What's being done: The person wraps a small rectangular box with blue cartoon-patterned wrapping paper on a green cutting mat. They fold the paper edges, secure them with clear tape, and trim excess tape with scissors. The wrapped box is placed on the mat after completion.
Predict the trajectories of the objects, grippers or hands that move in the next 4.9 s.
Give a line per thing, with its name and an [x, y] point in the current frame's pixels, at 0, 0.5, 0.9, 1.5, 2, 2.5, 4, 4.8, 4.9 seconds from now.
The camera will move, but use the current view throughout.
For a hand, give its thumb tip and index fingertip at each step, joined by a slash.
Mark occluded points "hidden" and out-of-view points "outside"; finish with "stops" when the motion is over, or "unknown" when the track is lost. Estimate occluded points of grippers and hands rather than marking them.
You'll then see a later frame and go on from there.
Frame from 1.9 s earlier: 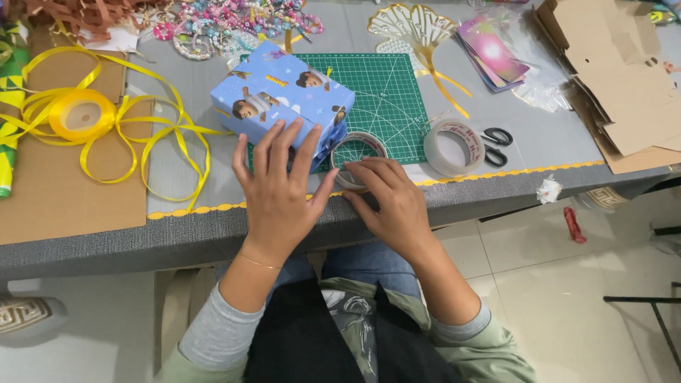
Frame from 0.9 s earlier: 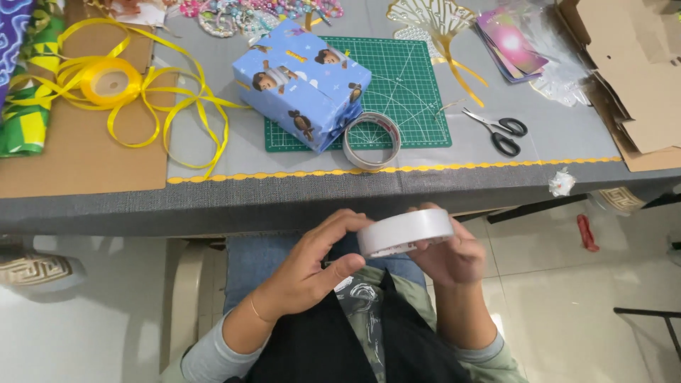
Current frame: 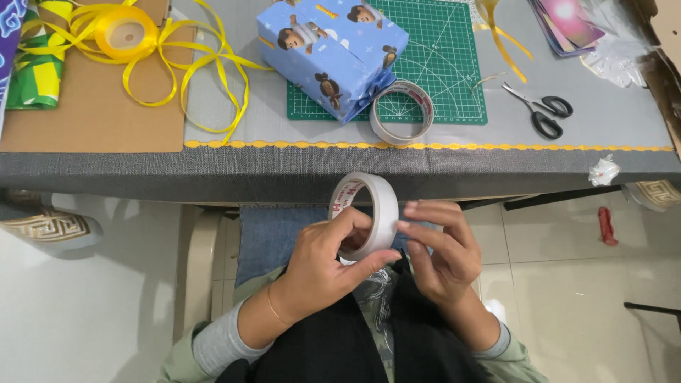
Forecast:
left hand: [393, 257]/[374, 238] [407, 266]/[367, 246] [412, 266]/[372, 245] [405, 267]/[376, 242] [405, 264]/[375, 242] [400, 260]/[374, 238] stops
right hand: [408, 240]/[399, 226] [394, 237]/[402, 234] [400, 235]/[405, 239] [400, 235]/[405, 229] [399, 233]/[403, 228] [402, 227]/[401, 226] [396, 226]/[401, 231] [404, 225]/[409, 232] [402, 231]/[410, 229]

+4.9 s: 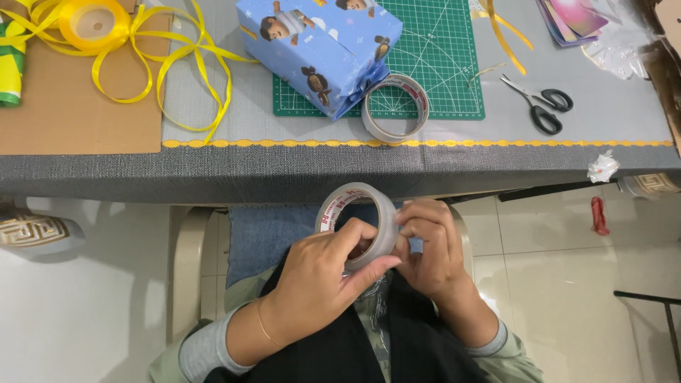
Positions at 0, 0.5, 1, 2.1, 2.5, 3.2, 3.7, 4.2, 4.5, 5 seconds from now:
thick roll of clear tape: [356, 226] [362, 219] [357, 207] [519, 122] [511, 105] [504, 92] [502, 94] [500, 98] [499, 97] [502, 88]
black-handled scissors: [537, 104] [537, 104] [537, 104] hidden hidden [543, 100] [574, 103] [566, 90] [567, 89] [546, 97]
left hand: [395, 264]/[368, 248] [394, 258]/[378, 248] [389, 245]/[369, 239] [550, 84]/[550, 77] [543, 64]/[543, 66] [531, 53]/[527, 59] [524, 50]/[524, 60] [524, 54]/[524, 61] [529, 53]/[525, 57] [532, 28]/[529, 33]
right hand: [397, 237]/[406, 234] [412, 236]/[414, 232] [404, 244]/[411, 220] [562, 92]/[563, 87] [550, 80]/[552, 73] [568, 121]/[559, 106] [581, 131]/[583, 84] [574, 113]/[571, 69] [578, 107]/[572, 70] [545, 112]/[562, 103]

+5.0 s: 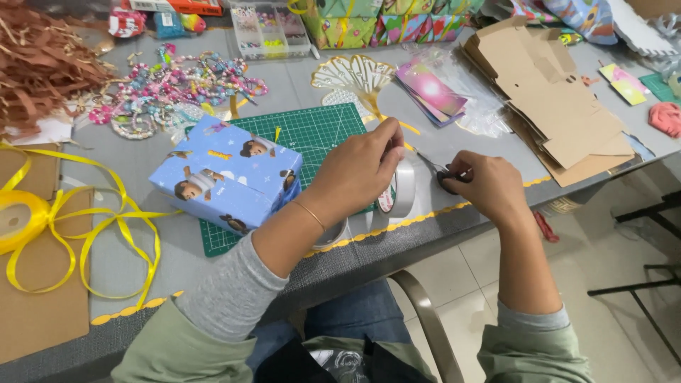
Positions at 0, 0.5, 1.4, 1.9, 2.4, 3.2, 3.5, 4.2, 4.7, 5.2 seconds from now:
thick roll of clear tape: [397, 189] [397, 181] [392, 136] stops
black-handled scissors: [442, 173] [419, 165] stops
box wrapped in blue cartoon paper: [226, 173] [226, 173] [238, 176] [248, 153] [238, 148] [239, 148] [237, 146] [240, 144] [236, 141] [240, 146]
small piece of clear tape: hidden hidden hidden hidden hidden [247, 160] [254, 160] hidden hidden [247, 252]
left hand: [398, 151]/[398, 153] [385, 146]/[386, 143] [170, 128]/[175, 132] [193, 103]/[201, 106] [238, 158]/[247, 157] [242, 160]/[249, 158] [244, 162]/[251, 158] [255, 154]/[259, 149] [248, 155]/[253, 151] [238, 241]/[244, 247]
right hand: [446, 186]/[455, 175] [395, 204]/[417, 171] [298, 193]/[291, 190] [279, 191]/[279, 186] [272, 191]/[280, 186] [270, 192]/[276, 190] [266, 186]/[278, 187] [265, 184]/[285, 182] [260, 185]/[274, 176] [259, 182]/[275, 174]

